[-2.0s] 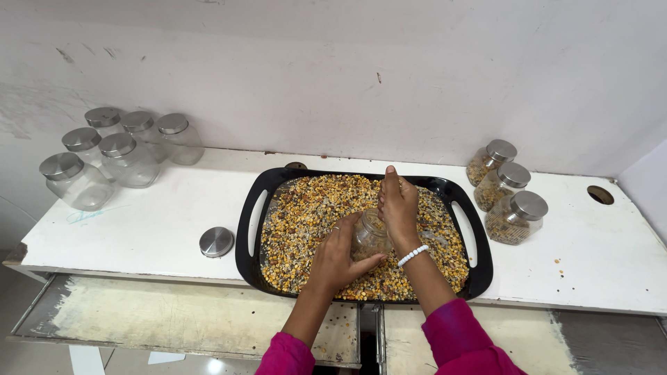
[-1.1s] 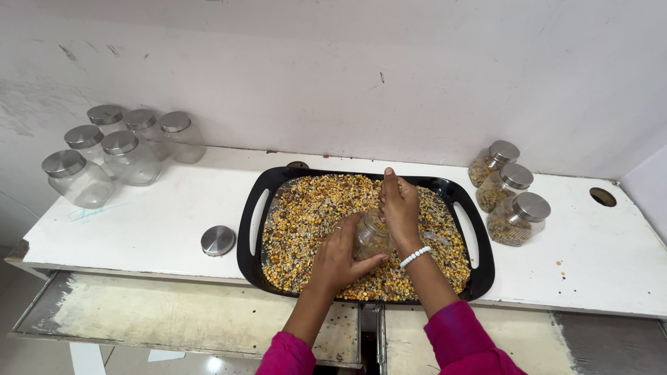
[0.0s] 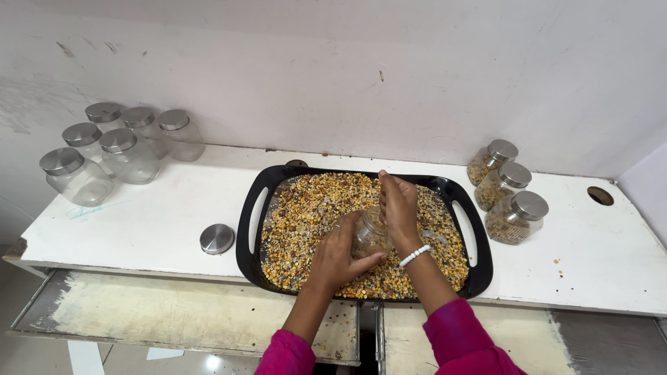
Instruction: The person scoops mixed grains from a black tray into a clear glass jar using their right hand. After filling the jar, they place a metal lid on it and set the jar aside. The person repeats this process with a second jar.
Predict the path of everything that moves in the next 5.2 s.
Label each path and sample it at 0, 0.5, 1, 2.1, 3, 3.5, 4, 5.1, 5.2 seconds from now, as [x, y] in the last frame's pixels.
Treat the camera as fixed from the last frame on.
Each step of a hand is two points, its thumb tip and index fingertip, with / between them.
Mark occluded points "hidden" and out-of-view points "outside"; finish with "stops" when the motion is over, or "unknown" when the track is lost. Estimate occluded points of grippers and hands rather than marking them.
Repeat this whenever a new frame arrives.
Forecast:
left hand: [385, 255]/[359, 211] [386, 255]/[357, 212] [379, 245]/[344, 206] [383, 252]/[352, 210] stops
right hand: [384, 173]/[388, 197] [405, 198]/[392, 207] [377, 245]/[382, 217] [415, 195]/[403, 207] [397, 163]/[393, 191] [394, 164]/[390, 194] [393, 165]/[387, 195] stops

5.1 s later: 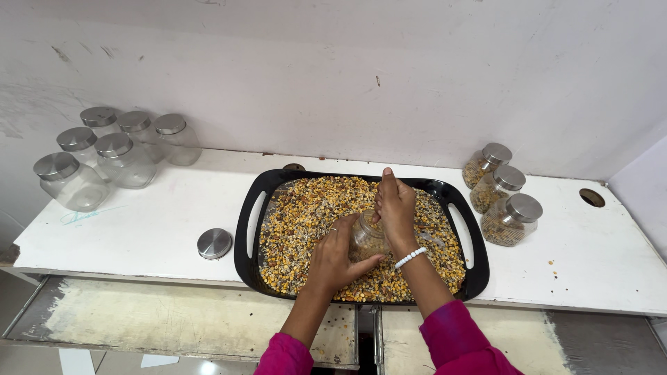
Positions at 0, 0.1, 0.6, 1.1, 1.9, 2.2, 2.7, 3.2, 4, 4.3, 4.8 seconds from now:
clear glass jar with grains: [368, 236] [368, 236] [368, 236] [369, 237] [352, 227] [341, 221] [347, 224] [363, 233] [367, 237] stops
left hand: [383, 256]/[356, 215] [383, 256]/[356, 215] [383, 256]/[357, 215] [383, 256]/[356, 214] [374, 247]/[332, 203] [363, 237]/[314, 200] [368, 241]/[322, 203] [381, 259]/[345, 209] [383, 262]/[353, 214] stops
right hand: [388, 170]/[384, 200] [388, 170]/[382, 200] [384, 172]/[380, 201] [385, 173]/[381, 201] [389, 211]/[386, 224] [361, 239]/[375, 215] [365, 241]/[372, 232] [417, 200]/[406, 209] [410, 160]/[408, 183] [389, 167]/[388, 191] [384, 169]/[382, 198]

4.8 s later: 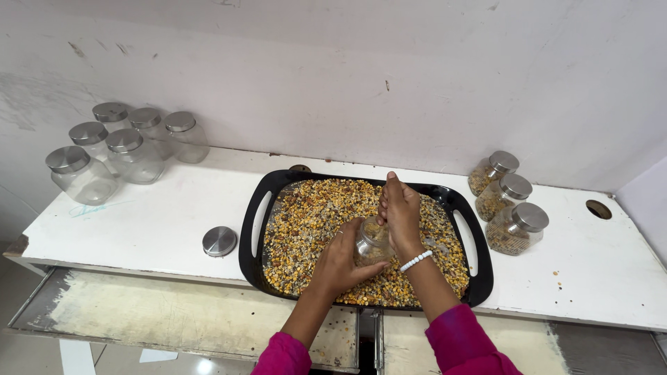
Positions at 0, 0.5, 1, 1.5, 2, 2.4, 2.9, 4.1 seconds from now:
clear glass jar with grains: [373, 242] [372, 242] [373, 243] [372, 243] [372, 243] [373, 242] [351, 229] [364, 233]
left hand: [388, 265]/[359, 218] [388, 265]/[360, 219] [388, 266]/[360, 218] [388, 265]/[361, 218] [388, 266]/[359, 218] [388, 266]/[359, 218] [367, 242]/[331, 207] [381, 251]/[344, 212]
right hand: [392, 173]/[389, 202] [389, 175]/[388, 204] [384, 176]/[382, 206] [382, 178]/[379, 206] [386, 179]/[378, 205] [388, 180]/[389, 208] [380, 230]/[383, 222] [415, 210]/[409, 216]

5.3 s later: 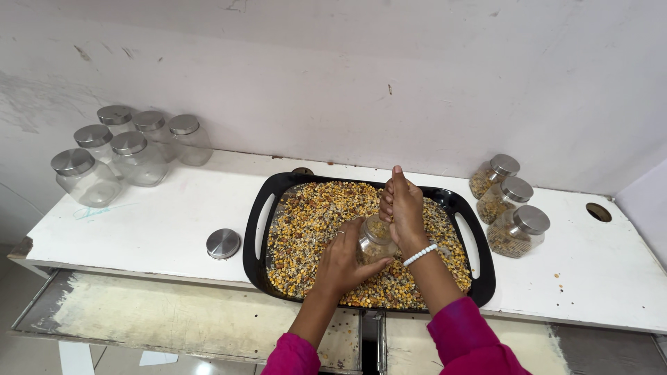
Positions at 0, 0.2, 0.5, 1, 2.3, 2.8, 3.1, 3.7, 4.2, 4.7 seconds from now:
clear glass jar with grains: [375, 241] [375, 240] [375, 241] [376, 242] [375, 242] [375, 242] [375, 241] [374, 242] [370, 233] [389, 232]
left hand: [392, 261]/[362, 218] [392, 262]/[362, 219] [391, 262]/[363, 219] [392, 261]/[364, 219] [392, 261]/[364, 219] [392, 261]/[365, 218] [392, 262]/[365, 218] [391, 263]/[363, 219] [386, 252]/[352, 211] [409, 250]/[370, 207]
right hand: [398, 166]/[392, 192] [395, 169]/[391, 195] [393, 171]/[392, 201] [393, 172]/[391, 201] [387, 174]/[388, 203] [384, 177]/[385, 204] [380, 178]/[379, 203] [396, 175]/[392, 203] [398, 230]/[393, 211] [375, 261]/[402, 221]

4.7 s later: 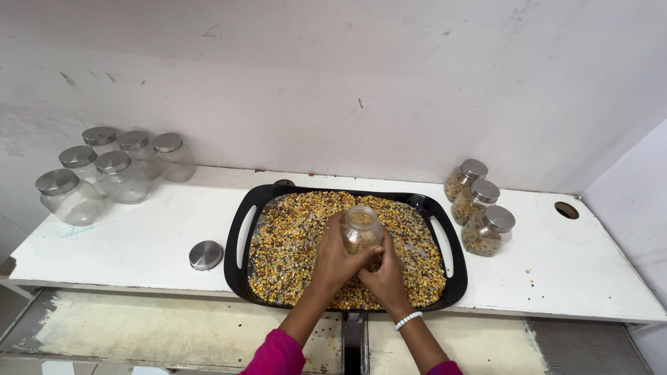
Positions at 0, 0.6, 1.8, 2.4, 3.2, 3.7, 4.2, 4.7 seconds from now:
clear glass jar with grains: [363, 234] [377, 235] [364, 242] [366, 248] [363, 249] [363, 251] [363, 249] [358, 253]
round metal lid: [205, 255] [205, 255] [275, 211] [356, 222] [353, 223] [348, 225] [351, 225] [345, 225]
left hand: [382, 250]/[344, 212] [295, 204]/[308, 203] [281, 219]/[269, 206] [364, 230]/[356, 207] [369, 229]/[348, 217] [370, 220]/[331, 221] [368, 228]/[348, 207] [353, 213]/[332, 229]

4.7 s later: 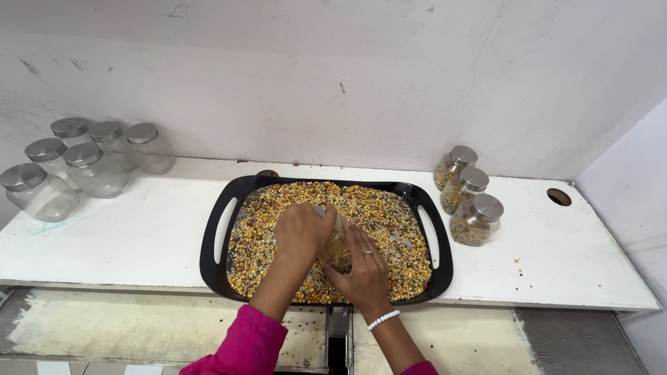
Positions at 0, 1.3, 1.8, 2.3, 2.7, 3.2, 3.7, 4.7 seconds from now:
clear glass jar with grains: [336, 245] [352, 238] [353, 235] [355, 240] [353, 237] [348, 250] [384, 228] [505, 253]
round metal lid: [323, 217] [346, 208] [350, 208] [349, 212] [347, 210] [341, 221] [391, 204] [520, 238]
left hand: [331, 204]/[311, 221] [347, 220]/[343, 205] [331, 212]/[324, 190] [366, 225]/[333, 183] [345, 213]/[323, 188] [364, 239]/[344, 181] [296, 224]/[274, 191] [52, 227]/outside
right hand: [323, 259]/[350, 224] [336, 257]/[375, 223] [336, 254]/[375, 223] [336, 255]/[371, 221] [334, 254]/[373, 223] [336, 269]/[367, 227] [364, 243]/[402, 222] [479, 263]/[533, 254]

